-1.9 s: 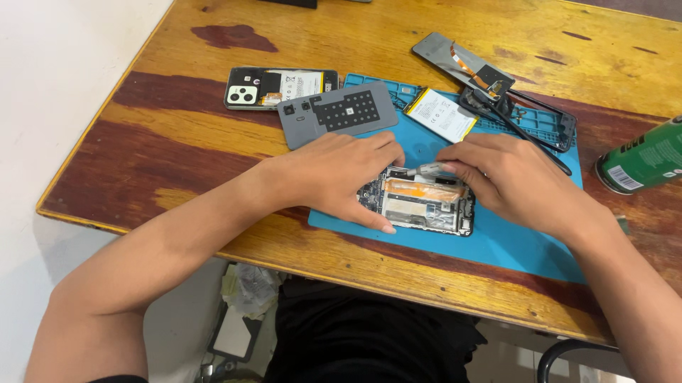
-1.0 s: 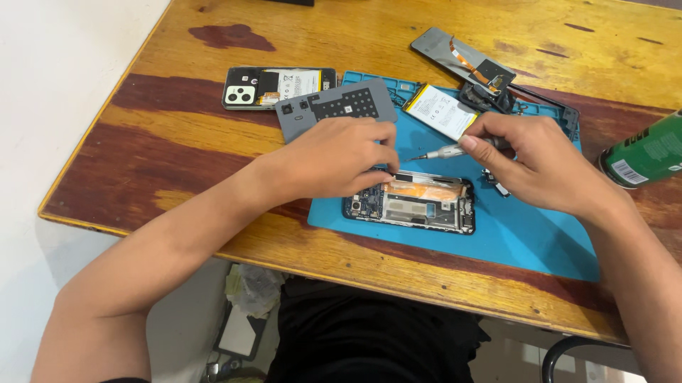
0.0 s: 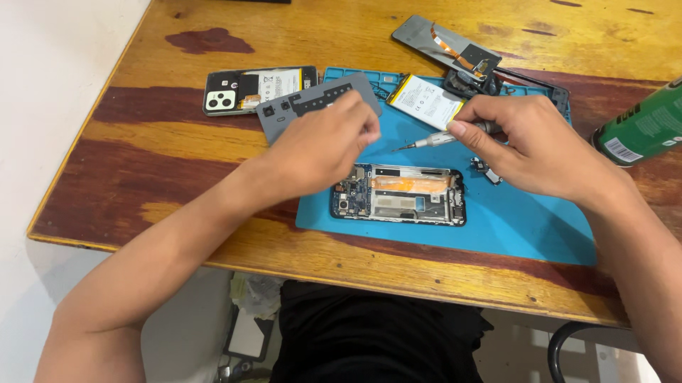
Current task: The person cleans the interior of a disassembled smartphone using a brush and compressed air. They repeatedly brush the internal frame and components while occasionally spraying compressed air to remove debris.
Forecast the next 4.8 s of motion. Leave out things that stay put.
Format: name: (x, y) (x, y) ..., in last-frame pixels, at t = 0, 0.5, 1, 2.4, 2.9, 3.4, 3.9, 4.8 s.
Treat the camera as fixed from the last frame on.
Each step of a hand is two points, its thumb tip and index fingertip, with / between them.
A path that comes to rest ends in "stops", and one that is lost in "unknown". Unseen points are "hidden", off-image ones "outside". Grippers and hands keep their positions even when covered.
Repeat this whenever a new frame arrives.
silver precision screwdriver: (445, 137) (441, 137) (451, 125) (470, 136) stops
black cleaning brush: (460, 112) (460, 112) (460, 112) (460, 112) (506, 107) (494, 156) (499, 168) (497, 167)
left hand: (370, 138)/(364, 135) (377, 141)/(361, 136) (376, 138)/(363, 135) (401, 237)/(413, 173) (404, 230)/(421, 173) (403, 233)/(422, 183) (404, 231)/(425, 186) (400, 232)/(421, 191)
right hand: (453, 132)/(458, 134) (448, 131)/(455, 132) (461, 119)/(475, 115) (530, 74)/(543, 70) (516, 106)/(522, 94) (507, 168)/(513, 165) (501, 183)/(522, 185) (498, 183)/(503, 183)

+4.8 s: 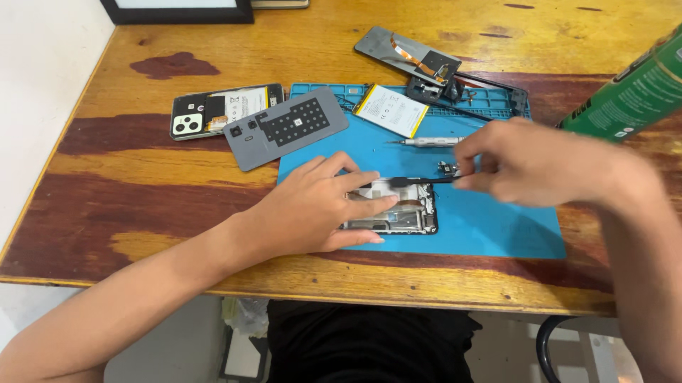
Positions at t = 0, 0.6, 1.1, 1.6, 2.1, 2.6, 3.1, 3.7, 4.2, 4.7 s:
black cleaning brush: (450, 180) (433, 184) (464, 176) (454, 177) (427, 181) (451, 174) (459, 180) (466, 180) (443, 180) (440, 176)
right hand: (468, 189)/(474, 188) (446, 189)/(460, 186) (472, 190)/(487, 189) (469, 186)/(486, 183) (436, 188)/(456, 185) (455, 190)/(471, 187) (474, 192)/(489, 188) (480, 192)/(497, 193) (438, 190)/(456, 187) (450, 187)/(472, 184)

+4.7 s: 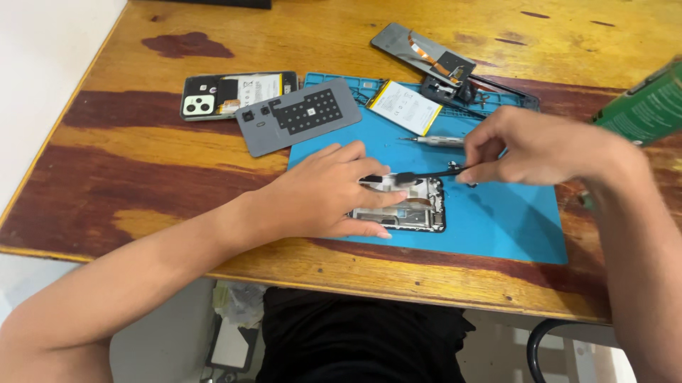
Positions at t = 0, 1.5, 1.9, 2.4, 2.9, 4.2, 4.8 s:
black cleaning brush: (453, 172) (450, 178) (452, 175) (456, 177) (455, 178) (430, 179) (460, 176)
right hand: (463, 184)/(484, 183) (461, 181)/(493, 184) (460, 176)/(487, 181) (478, 178)/(504, 177) (464, 180)/(508, 183) (445, 183)/(484, 186) (466, 184)/(511, 185)

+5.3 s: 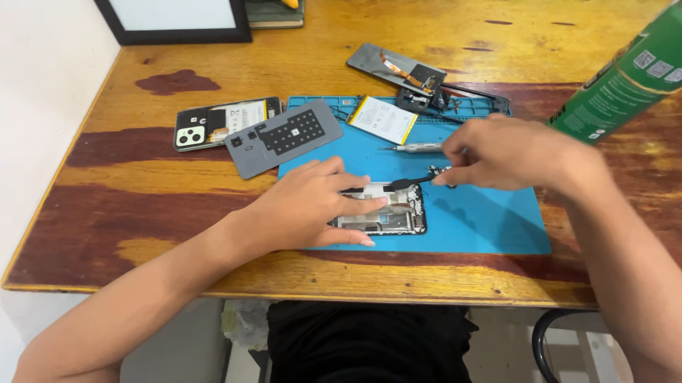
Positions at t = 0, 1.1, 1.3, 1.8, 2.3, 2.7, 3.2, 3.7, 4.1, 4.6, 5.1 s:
black cleaning brush: (433, 178) (430, 177) (415, 182) (413, 183) (420, 174) (431, 170) (422, 178) (419, 181) (424, 178) (432, 180) (437, 184)
right hand: (434, 183)/(478, 175) (430, 184)/(474, 179) (428, 178)/(468, 176) (420, 185)/(455, 181) (431, 176)/(472, 176) (440, 174)/(480, 170) (425, 181)/(466, 178) (426, 184)/(471, 180) (427, 186)/(475, 179) (444, 187)/(485, 180) (447, 188)/(489, 182)

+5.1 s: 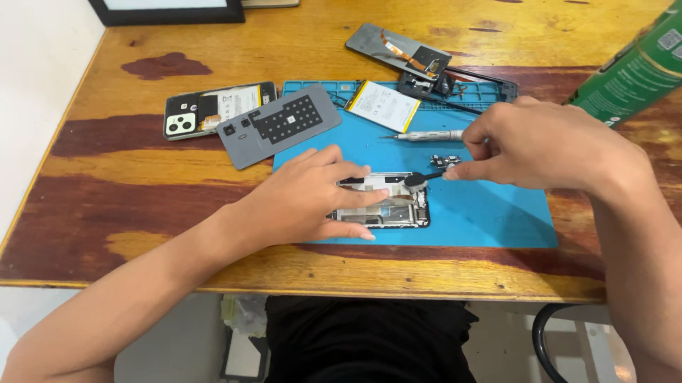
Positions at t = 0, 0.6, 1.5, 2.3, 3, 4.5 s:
black cleaning brush: (443, 173) (418, 172) (423, 168) (427, 166) (432, 168) (418, 177)
left hand: (366, 241)/(386, 198) (367, 242)/(386, 198) (369, 241)/(387, 198) (368, 243)/(387, 194) (365, 242)/(398, 177) (374, 237)/(383, 185)
right hand: (454, 177)/(499, 171) (429, 176)/(471, 171) (434, 173)/(475, 166) (432, 175)/(481, 167) (440, 168)/(493, 166) (426, 177)/(477, 170)

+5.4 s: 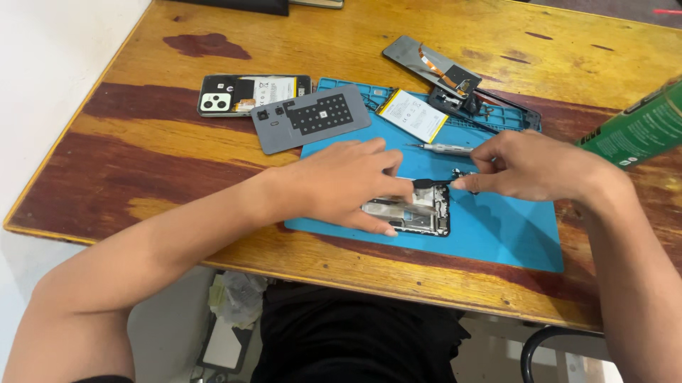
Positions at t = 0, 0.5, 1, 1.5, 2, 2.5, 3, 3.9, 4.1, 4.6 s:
black cleaning brush: (452, 183) (462, 181) (452, 182) (467, 158) (469, 148) (451, 144) (453, 140) (466, 121) stops
left hand: (390, 237)/(402, 201) (387, 237)/(402, 204) (387, 238)/(399, 205) (389, 238)/(406, 204) (398, 222)/(400, 177) (397, 151)/(390, 146) (393, 140)/(389, 135) (372, 130)/(373, 131) (359, 134)/(370, 133) (354, 138)/(368, 128)
right hand: (455, 187)/(508, 186) (466, 190)/(510, 189) (456, 186)/(494, 186) (462, 152)/(502, 173) (469, 141)/(511, 169) (450, 142)/(476, 160) (454, 138)/(478, 157) (473, 121)/(502, 147) (474, 120)/(498, 145) (474, 121)/(492, 140)

